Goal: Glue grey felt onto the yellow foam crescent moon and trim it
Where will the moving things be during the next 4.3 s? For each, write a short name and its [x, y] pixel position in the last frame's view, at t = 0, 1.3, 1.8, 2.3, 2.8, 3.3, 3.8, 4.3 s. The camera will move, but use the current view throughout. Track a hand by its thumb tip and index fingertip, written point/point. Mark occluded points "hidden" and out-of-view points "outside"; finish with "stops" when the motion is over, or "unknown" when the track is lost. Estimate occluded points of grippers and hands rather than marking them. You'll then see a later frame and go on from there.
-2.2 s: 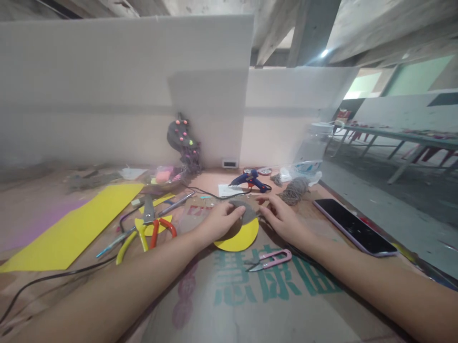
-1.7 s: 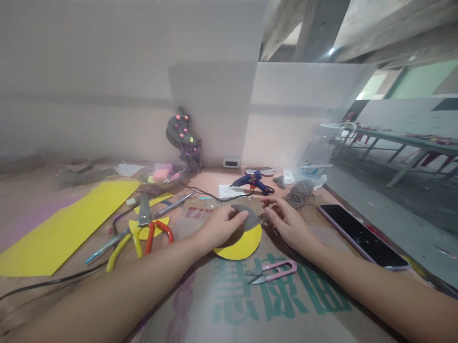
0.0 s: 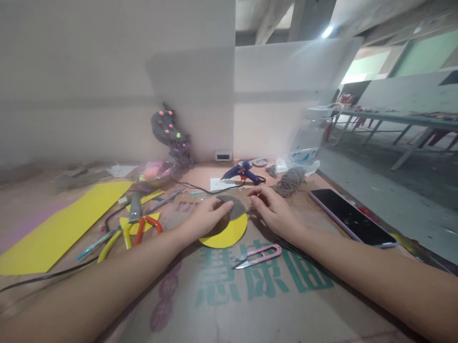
right hand: [253, 197]/[248, 196] [245, 209]/[244, 213] [247, 206]/[249, 217] [248, 207]/[248, 214] [248, 205]/[250, 214] [252, 196]/[246, 202] [243, 212]/[244, 213] [249, 204]/[246, 200]

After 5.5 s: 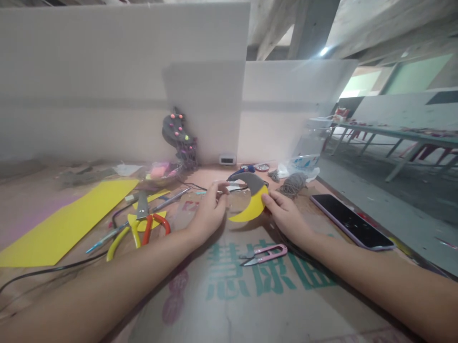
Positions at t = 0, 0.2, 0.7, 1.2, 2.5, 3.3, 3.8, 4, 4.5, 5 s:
yellow and grey crescent moon: [258, 196] [262, 194] [263, 189] [260, 191] [264, 188] [265, 191] [263, 194] [263, 194] [264, 191] [260, 200]
left hand: [228, 197]/[232, 189] [248, 227]/[248, 210] [222, 216]/[225, 217] [230, 207]/[233, 209] [237, 218]/[236, 222] [239, 202]/[233, 209] [245, 212]/[257, 211] [242, 215]/[246, 214] [249, 183]/[243, 193] [232, 202]/[228, 211]
right hand: [261, 194]/[261, 205] [266, 188]/[265, 198] [265, 185]/[264, 193] [263, 186]/[260, 189] [266, 184]/[265, 191] [266, 185]/[264, 191] [265, 186]/[265, 195] [264, 186]/[264, 196] [266, 185]/[262, 188] [262, 190]/[260, 197]

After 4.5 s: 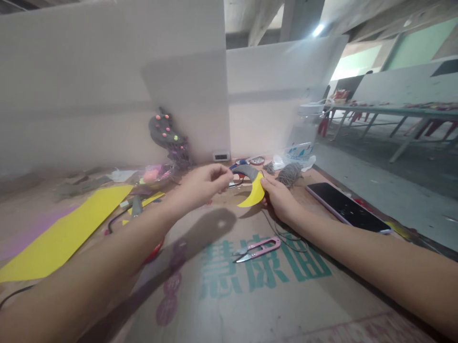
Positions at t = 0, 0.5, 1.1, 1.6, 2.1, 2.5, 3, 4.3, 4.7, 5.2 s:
yellow and grey crescent moon: [257, 185] [252, 195] [234, 208] [228, 206] [235, 207] [234, 190] [239, 198] [237, 206] [238, 210] [238, 212]
pink thread snips: [259, 250] [259, 250] [259, 250] [259, 250] [259, 250] [259, 250] [259, 250] [249, 212] [248, 207] [247, 207]
left hand: [236, 179]/[232, 190] [224, 200]/[221, 209] [226, 201]/[225, 206] [219, 205]/[226, 206] [234, 215]/[236, 213] [221, 197]/[222, 201] [227, 202]/[230, 201] [221, 197]/[219, 212] [222, 199]/[223, 212] [224, 200]/[226, 214]
right hand: [258, 178]/[255, 182] [253, 184]/[252, 191] [238, 211]/[241, 215] [237, 218]/[234, 199] [247, 216]/[242, 211] [251, 191]/[253, 188] [246, 197]/[246, 199] [256, 214]/[240, 211] [254, 207]/[240, 200] [255, 208]/[239, 201]

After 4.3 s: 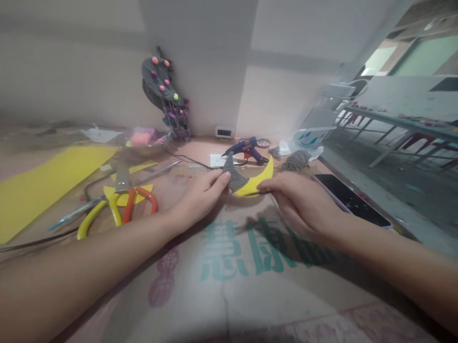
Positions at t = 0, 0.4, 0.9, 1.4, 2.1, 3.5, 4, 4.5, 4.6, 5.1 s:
yellow and grey crescent moon: [248, 186] [247, 190] [248, 193] [248, 191] [248, 192] [246, 176] [247, 179] [246, 181] [244, 180] [237, 173]
pink thread snips: [262, 193] [257, 188] [256, 189] [255, 185] [256, 187] [237, 249] stops
blue hot glue gun: [245, 149] [245, 149] [245, 149] [245, 149] [245, 149] [245, 149] [245, 149] [250, 135] [254, 128] [294, 160]
right hand: [272, 196]/[253, 191] [266, 189]/[251, 180] [267, 190]/[249, 181] [268, 188]/[252, 179] [269, 188]/[252, 184] [254, 242]/[241, 215] unknown

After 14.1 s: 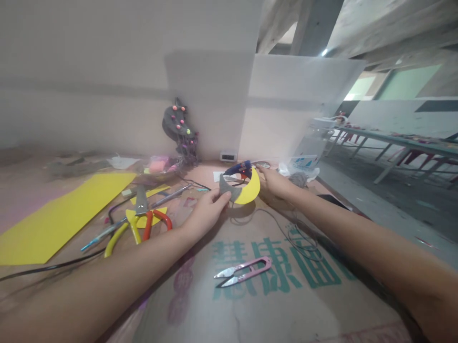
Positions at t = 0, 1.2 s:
right hand: [250, 177]/[251, 173] [243, 230]/[244, 236]

